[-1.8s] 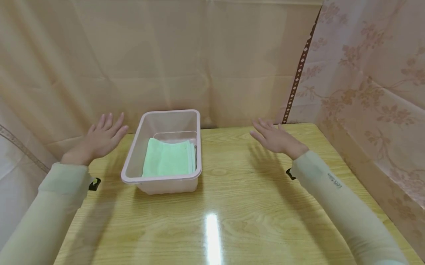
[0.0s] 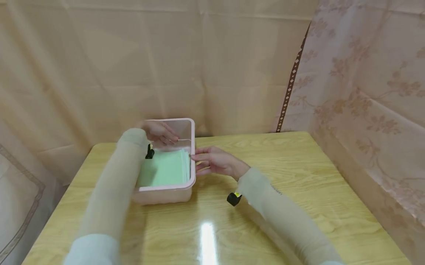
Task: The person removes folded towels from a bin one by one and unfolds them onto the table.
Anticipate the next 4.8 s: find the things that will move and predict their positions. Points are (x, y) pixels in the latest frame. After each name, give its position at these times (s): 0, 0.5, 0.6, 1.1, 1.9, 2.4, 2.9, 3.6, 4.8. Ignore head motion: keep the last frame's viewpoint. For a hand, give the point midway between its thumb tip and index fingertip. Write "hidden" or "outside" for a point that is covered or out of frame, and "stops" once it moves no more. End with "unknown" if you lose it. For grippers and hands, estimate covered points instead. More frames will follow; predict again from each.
light green towel: (165, 169) (165, 169) (165, 169) (165, 177) (164, 177) (165, 176) (161, 173) (162, 153) (188, 125)
left hand: (178, 139) (181, 152) (180, 153) (179, 155) (172, 159) (175, 156) (175, 153) (166, 125) (178, 96)
right hand: (192, 157) (193, 162) (193, 162) (193, 161) (192, 161) (193, 161) (193, 161) (193, 161) (207, 121)

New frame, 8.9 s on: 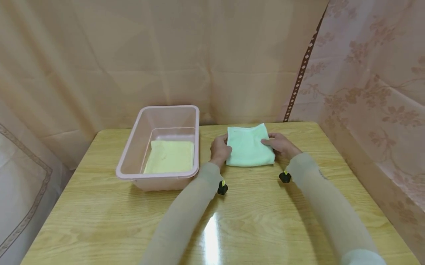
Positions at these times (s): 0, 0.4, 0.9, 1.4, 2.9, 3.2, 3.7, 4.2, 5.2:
light green towel: (250, 146) (250, 146) (247, 146) (248, 146) (250, 142) (253, 146) (257, 155) (258, 156) (253, 170)
left hand: (228, 140) (236, 142) (234, 144) (235, 146) (235, 137) (237, 134) (252, 141) (263, 154) (246, 209)
right hand: (263, 138) (262, 138) (262, 133) (263, 131) (258, 128) (263, 135) (279, 156) (282, 154) (283, 190)

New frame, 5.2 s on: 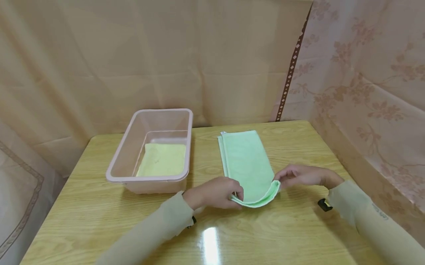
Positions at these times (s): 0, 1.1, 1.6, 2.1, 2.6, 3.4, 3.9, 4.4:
light green towel: (248, 169) (251, 175) stops
left hand: (241, 207) (240, 215) (238, 191) (226, 174) (228, 170) stops
right hand: (277, 187) (258, 195) (246, 170) (229, 156) (228, 158) (228, 160) (232, 160) (242, 159)

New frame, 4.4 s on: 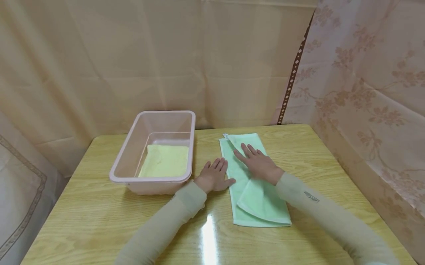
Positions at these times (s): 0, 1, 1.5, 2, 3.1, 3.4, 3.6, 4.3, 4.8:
light green towel: (254, 179) (255, 179) (260, 176) (269, 175) (271, 175) (272, 175) stops
right hand: (244, 161) (259, 155) (278, 148) (300, 154) (304, 171) (312, 181) (314, 184) (283, 155) (274, 159)

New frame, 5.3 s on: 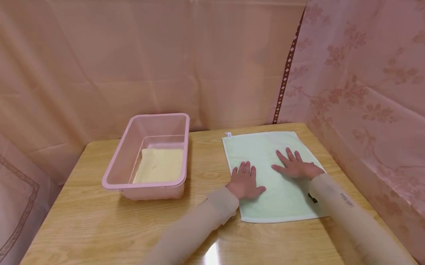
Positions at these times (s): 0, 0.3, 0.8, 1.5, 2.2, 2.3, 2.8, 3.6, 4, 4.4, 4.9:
light green towel: (278, 174) (287, 173) (293, 171) stops
left hand: (260, 177) (269, 175) (275, 173) (276, 171) unknown
right hand: (275, 158) (283, 157) (290, 155) unknown

